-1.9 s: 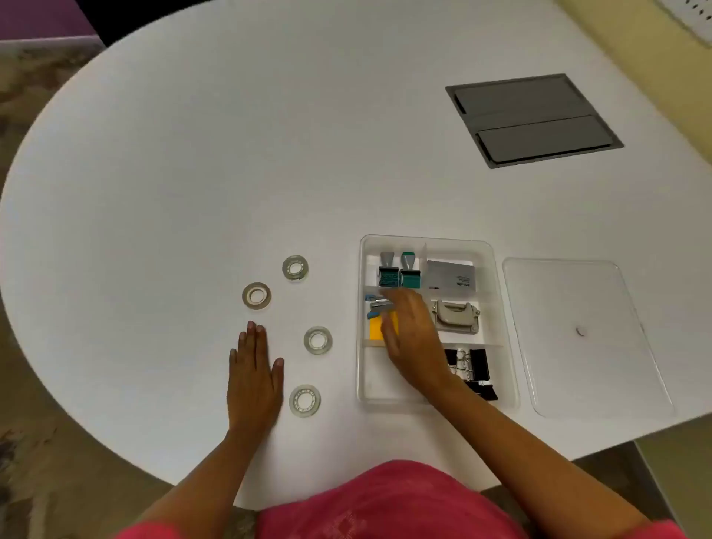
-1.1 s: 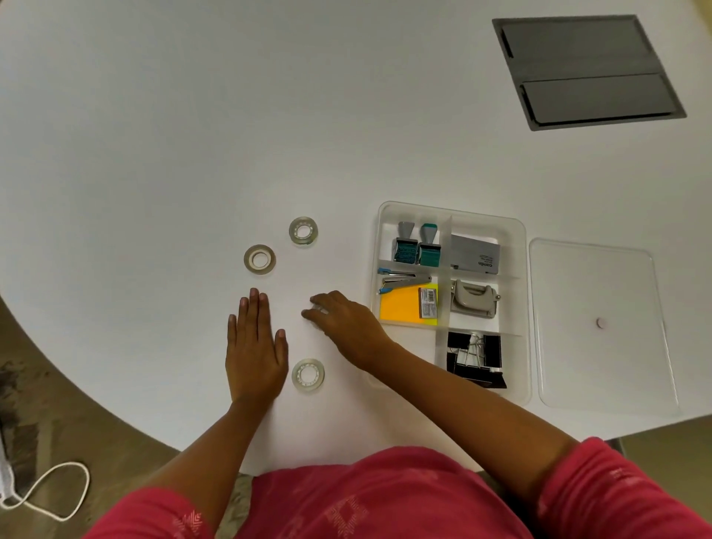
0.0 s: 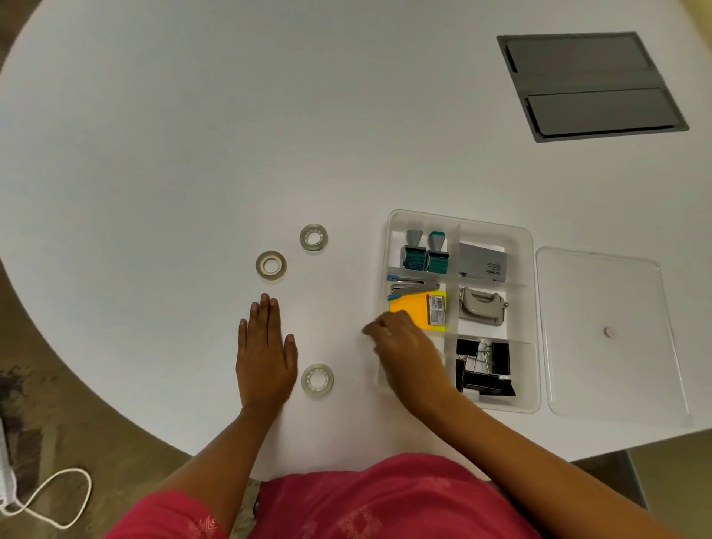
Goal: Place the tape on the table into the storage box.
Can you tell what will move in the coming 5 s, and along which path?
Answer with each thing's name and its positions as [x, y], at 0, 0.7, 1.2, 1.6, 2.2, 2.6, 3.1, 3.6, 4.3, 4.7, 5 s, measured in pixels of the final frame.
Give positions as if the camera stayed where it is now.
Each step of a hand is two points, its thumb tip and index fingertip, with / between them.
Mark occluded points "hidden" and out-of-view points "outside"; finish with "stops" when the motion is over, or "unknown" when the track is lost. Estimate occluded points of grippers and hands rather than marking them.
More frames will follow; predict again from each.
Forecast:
clear tape roll: [317, 379] [337, 356] [404, 360] [403, 357] stops
clear tape roll: [314, 237] [314, 237] [314, 237] [314, 237] [308, 235] [325, 265] [397, 362] [391, 366] stops
brownish tape roll: [270, 264] [270, 264] [270, 264] [270, 264] [270, 264] [270, 264] [270, 264] [270, 264] [268, 264] [315, 273] [400, 326]
right hand: [393, 368]/[375, 340] [341, 380]/[328, 348] [403, 376]/[398, 352] [401, 365]/[396, 352] [323, 261]/[302, 233] [327, 287]/[315, 259] [384, 383]/[389, 352] [378, 333]/[374, 325] [278, 282]/[253, 257] [317, 289]/[303, 258] [390, 342]/[399, 312]

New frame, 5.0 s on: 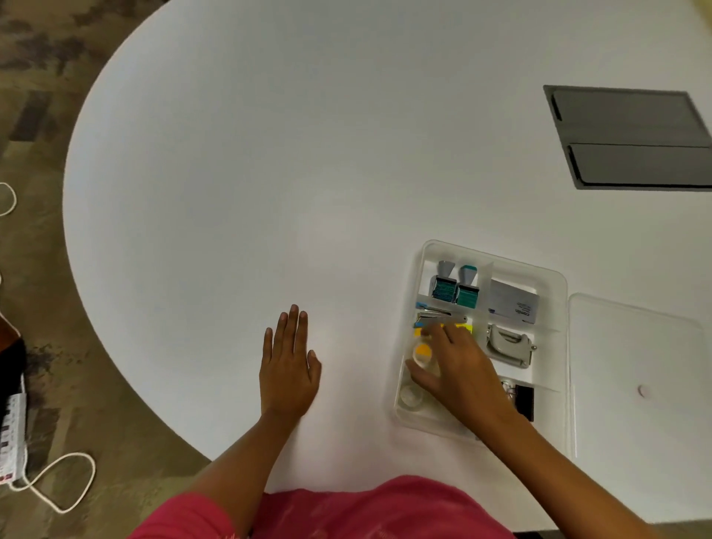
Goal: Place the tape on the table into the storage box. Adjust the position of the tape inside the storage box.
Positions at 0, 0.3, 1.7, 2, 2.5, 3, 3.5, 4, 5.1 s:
brownish tape roll: [424, 355] [439, 392] [444, 408] [443, 407] [448, 408] [455, 390] [454, 387] [447, 380] [450, 382]
left hand: [307, 353]/[298, 316] [307, 352]/[298, 318] [427, 405]/[426, 392] [416, 408]/[415, 396] [427, 404]/[423, 391] [426, 404]/[421, 393] [426, 398]/[419, 390] [427, 399]/[418, 391] [421, 405]/[414, 394]
right hand: [413, 369]/[425, 340] [432, 417]/[441, 384] [459, 431]/[463, 417] [457, 425]/[459, 409] [456, 426]/[468, 411] [472, 398]/[478, 393] [465, 404]/[471, 388] [452, 425]/[452, 410] [447, 423]/[467, 404]

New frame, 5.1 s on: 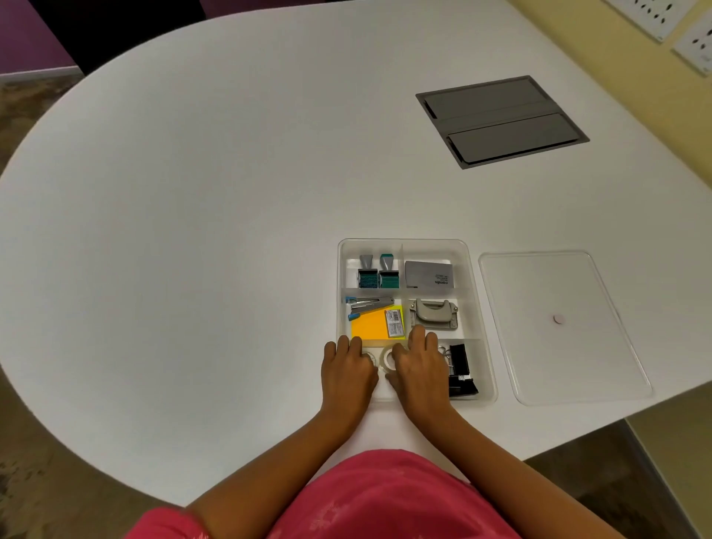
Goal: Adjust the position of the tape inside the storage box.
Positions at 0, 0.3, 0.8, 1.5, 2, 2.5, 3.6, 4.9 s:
clear tape roll: hidden [358, 384] [358, 379] [360, 360] [361, 360] [361, 359] hidden [363, 359]
left hand: [369, 388]/[359, 379] [349, 393]/[348, 377] [339, 348]/[331, 347] [337, 346]/[328, 350] stops
right hand: [397, 397]/[407, 373] [401, 379]/[395, 368] [380, 399]/[373, 387] [388, 388]/[380, 375] [389, 386]/[385, 379] [382, 383]/[382, 373] [356, 384]/[359, 360] [380, 375]/[389, 362]

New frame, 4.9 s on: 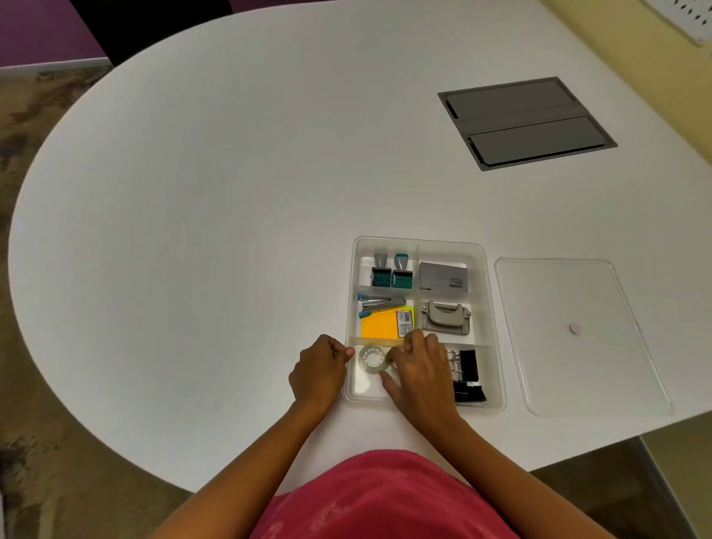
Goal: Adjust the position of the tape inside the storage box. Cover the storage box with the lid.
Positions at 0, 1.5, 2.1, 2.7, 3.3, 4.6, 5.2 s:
clear plastic lid: [575, 330] [575, 330] [575, 330] [579, 330] [508, 215] [423, 320] [422, 320]
left hand: [347, 344]/[339, 349] [347, 345]/[336, 350] [348, 346]/[337, 350] [348, 346]/[336, 351] [355, 343]/[346, 334] [354, 391]/[344, 387] [346, 391]/[345, 406]
right hand: [389, 374]/[399, 362] [399, 382]/[386, 371] [528, 368]/[532, 357] [537, 398]/[536, 396] [542, 348]/[558, 368] [495, 395]/[499, 403] [493, 399]/[498, 406]

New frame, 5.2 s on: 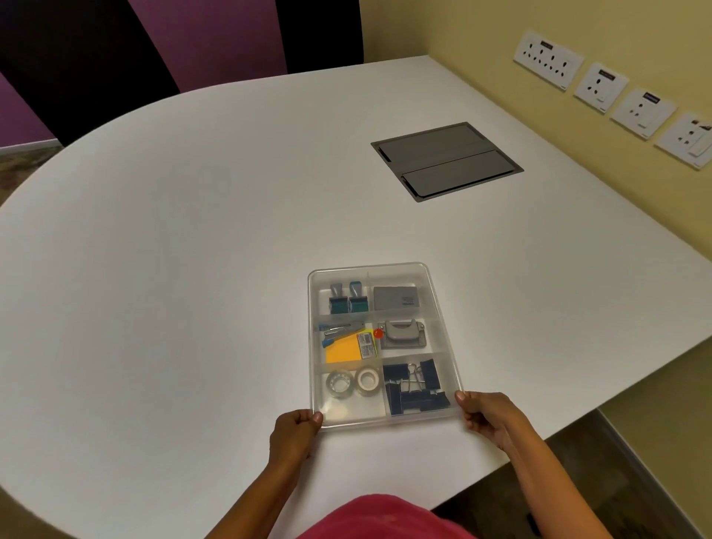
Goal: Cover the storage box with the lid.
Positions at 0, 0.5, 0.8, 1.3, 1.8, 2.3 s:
left hand: [316, 418]/[316, 433] [324, 380]/[313, 389] [319, 314]/[314, 325] [317, 280]/[313, 289] [314, 271]/[308, 283] [340, 307]/[314, 283]
right hand: [454, 400]/[459, 406] [441, 360]/[449, 365] [426, 300]/[435, 314] [413, 265]/[419, 276] [414, 266]/[420, 276] [417, 291]/[435, 273]

